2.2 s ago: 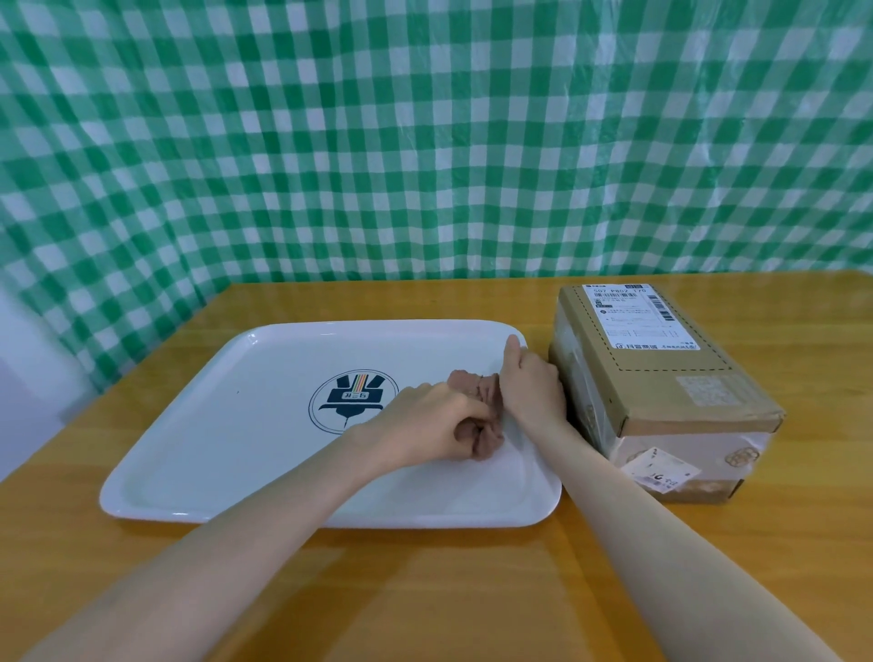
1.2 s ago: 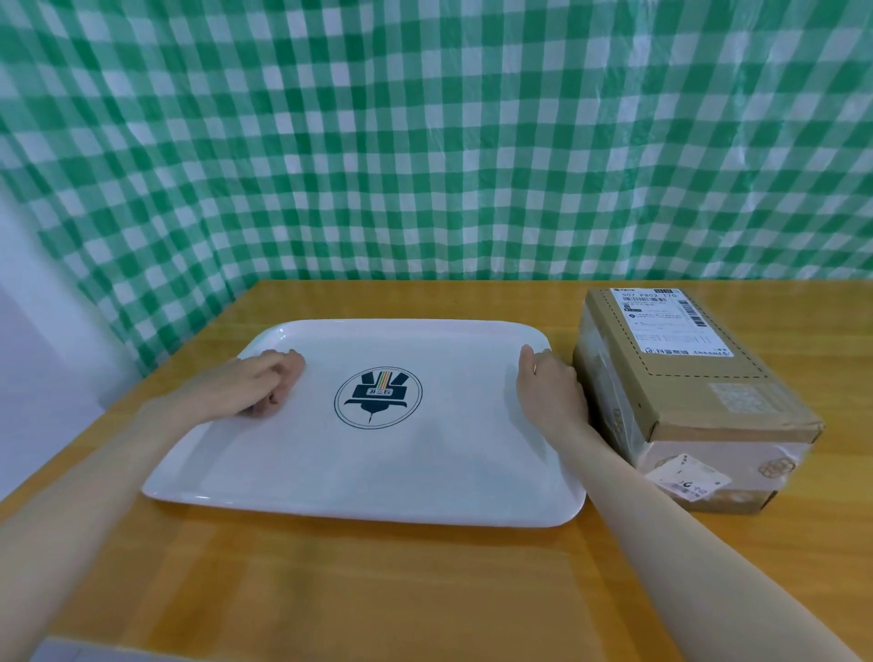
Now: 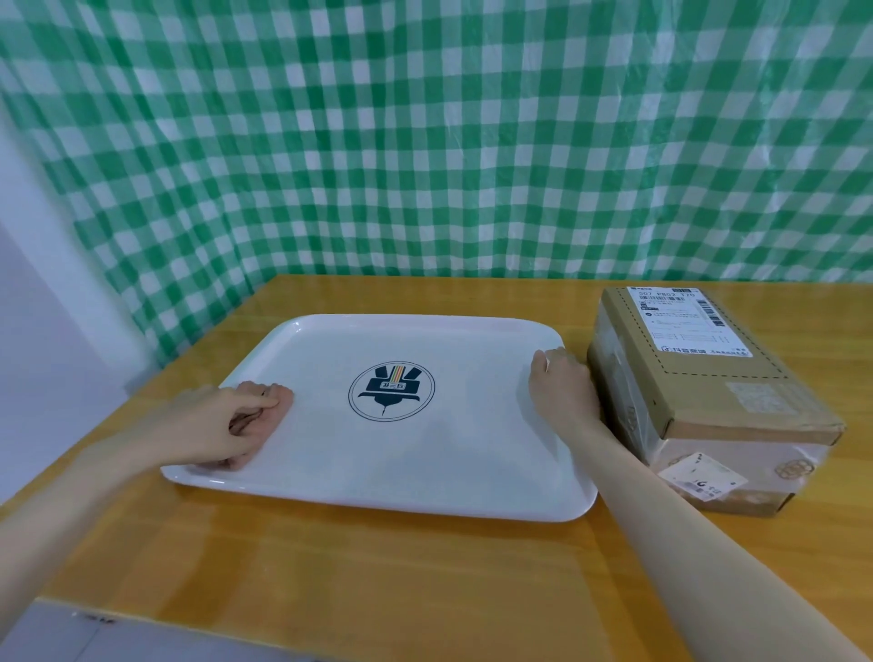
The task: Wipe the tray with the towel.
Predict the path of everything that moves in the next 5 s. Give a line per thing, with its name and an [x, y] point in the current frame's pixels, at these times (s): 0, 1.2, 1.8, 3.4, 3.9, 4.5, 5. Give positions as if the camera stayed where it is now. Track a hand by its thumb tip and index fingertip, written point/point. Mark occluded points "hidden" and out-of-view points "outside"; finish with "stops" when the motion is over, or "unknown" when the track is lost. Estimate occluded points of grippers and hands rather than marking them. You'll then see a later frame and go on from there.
pinkish-brown towel: [259, 423] [528, 422] [532, 465] [496, 466] [276, 438] [285, 392] [291, 358]
left hand: [272, 424]/[290, 399] [527, 442]/[543, 427] [464, 459]/[524, 470] [453, 459]/[478, 480] [240, 444]/[270, 447] unknown
right hand: [546, 351]/[542, 378] [569, 343]/[552, 364] [565, 341]/[557, 363] [554, 338]/[555, 349] [552, 339]/[553, 353] stops

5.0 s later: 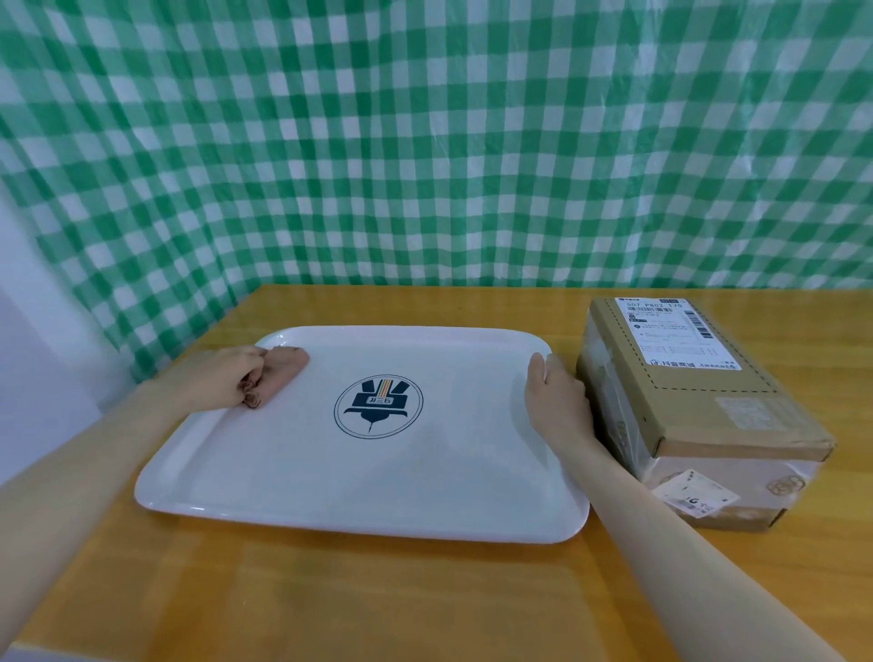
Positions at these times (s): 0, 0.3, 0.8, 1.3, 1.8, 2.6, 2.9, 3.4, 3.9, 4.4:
pinkish-brown towel: [274, 374] [295, 352] [375, 363] [412, 364] [258, 330] [303, 291] [303, 330] [450, 328] [517, 361] [514, 429]
left hand: [251, 384]/[264, 371] [271, 369]/[274, 356] [339, 363]/[378, 359] [388, 385]/[399, 384] [256, 302]/[247, 318] [292, 268]/[296, 278] [314, 321]/[288, 351] [474, 318]/[447, 343] [515, 362]/[510, 365] [479, 439]/[489, 438]
right hand: [538, 353]/[541, 367] [536, 352]/[538, 372] [536, 353]/[539, 369] [536, 354]/[539, 368] [535, 354]/[540, 364] [535, 354]/[539, 365] [533, 354]/[539, 364] [543, 351]/[542, 372] [541, 347]/[541, 355] [549, 337]/[557, 345]

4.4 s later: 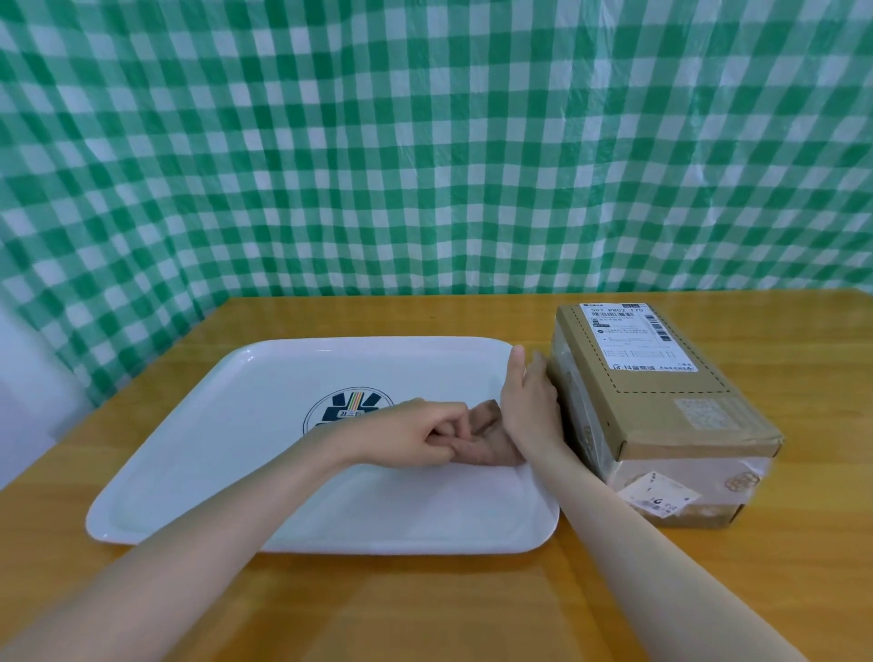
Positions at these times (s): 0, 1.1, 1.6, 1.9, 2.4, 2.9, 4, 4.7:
pinkish-brown towel: [484, 438] [221, 469] [280, 473] [372, 514] [304, 355] [380, 457] [467, 415] [417, 491]
left hand: [450, 450]/[460, 449] [145, 496]/[202, 491] [229, 472]/[293, 464] [345, 497]/[375, 501] [286, 369]/[303, 358] [377, 445]/[392, 432] [462, 391]/[482, 387] [409, 461]/[423, 459]
right hand: [517, 345]/[526, 351] [513, 353]/[518, 364] [507, 353]/[521, 352] [508, 353]/[519, 356] [508, 355]/[521, 355] [507, 354]/[516, 355] [517, 350]/[515, 362] [461, 373]/[452, 402]

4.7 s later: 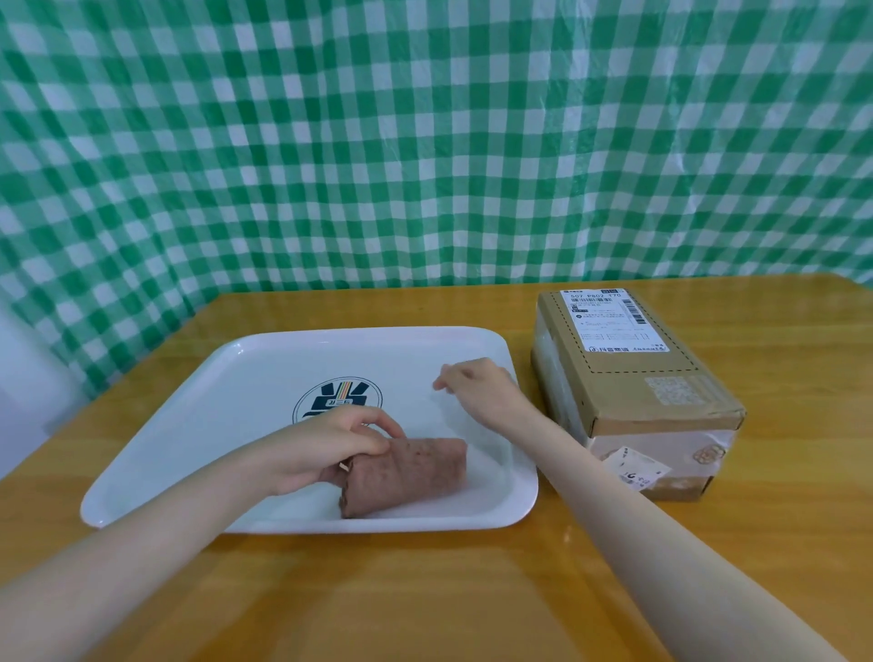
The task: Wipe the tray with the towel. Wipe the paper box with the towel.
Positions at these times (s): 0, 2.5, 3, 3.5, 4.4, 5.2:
pinkish-brown towel: [402, 474] [462, 237] [525, 219] [533, 271] [452, 236] [386, 262]
brown cardboard box: [630, 389] hidden hidden [612, 369] [480, 362] [430, 395]
left hand: [393, 445]/[408, 443] [463, 247]/[462, 220] [493, 257]/[522, 228] [514, 292]/[531, 267] [421, 256]/[453, 223] [368, 273]/[402, 247]

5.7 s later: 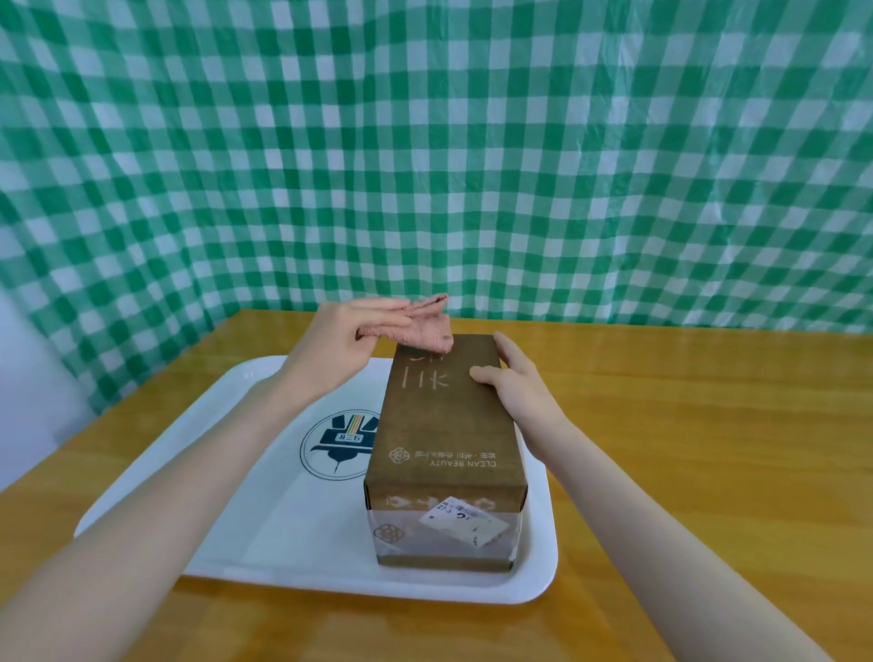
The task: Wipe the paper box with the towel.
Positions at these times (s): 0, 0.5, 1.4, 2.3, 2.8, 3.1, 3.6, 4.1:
pinkish-brown towel: [419, 326] [412, 357] [404, 402] [411, 444] [409, 450] [414, 437] [400, 362] [403, 333]
left hand: [366, 331]/[405, 316] [365, 367]/[402, 350] [346, 419]/[388, 403] [337, 458]/[387, 446] [342, 453]/[381, 435] [339, 446]/[392, 435] [350, 382]/[394, 361] [368, 355]/[390, 333]

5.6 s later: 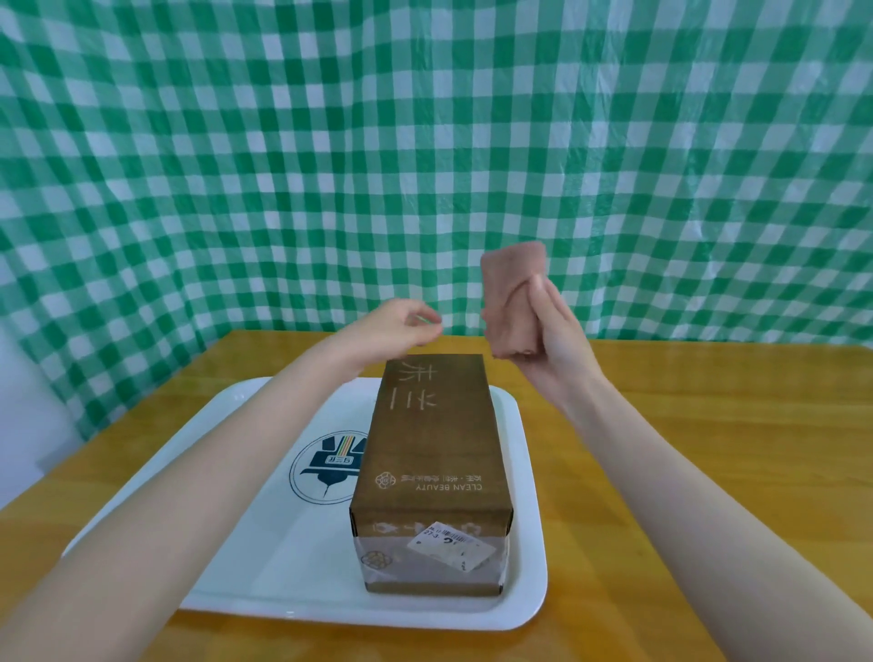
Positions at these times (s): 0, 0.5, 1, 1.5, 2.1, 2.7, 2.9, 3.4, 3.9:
pinkish-brown towel: [511, 299] [463, 353] [468, 353] [473, 375] [476, 399] [474, 408] [476, 429] [460, 462] [437, 428]
left hand: [443, 329]/[444, 319] [403, 351]/[419, 348] [396, 349]/[415, 345] stops
right hand: [528, 278]/[511, 270] [477, 348]/[446, 337] [488, 358]/[456, 344] [493, 380]/[463, 366] [498, 409]/[468, 389] [503, 414]/[468, 396] [502, 435]/[470, 417] [485, 461]/[447, 453] [466, 430]/[423, 412]

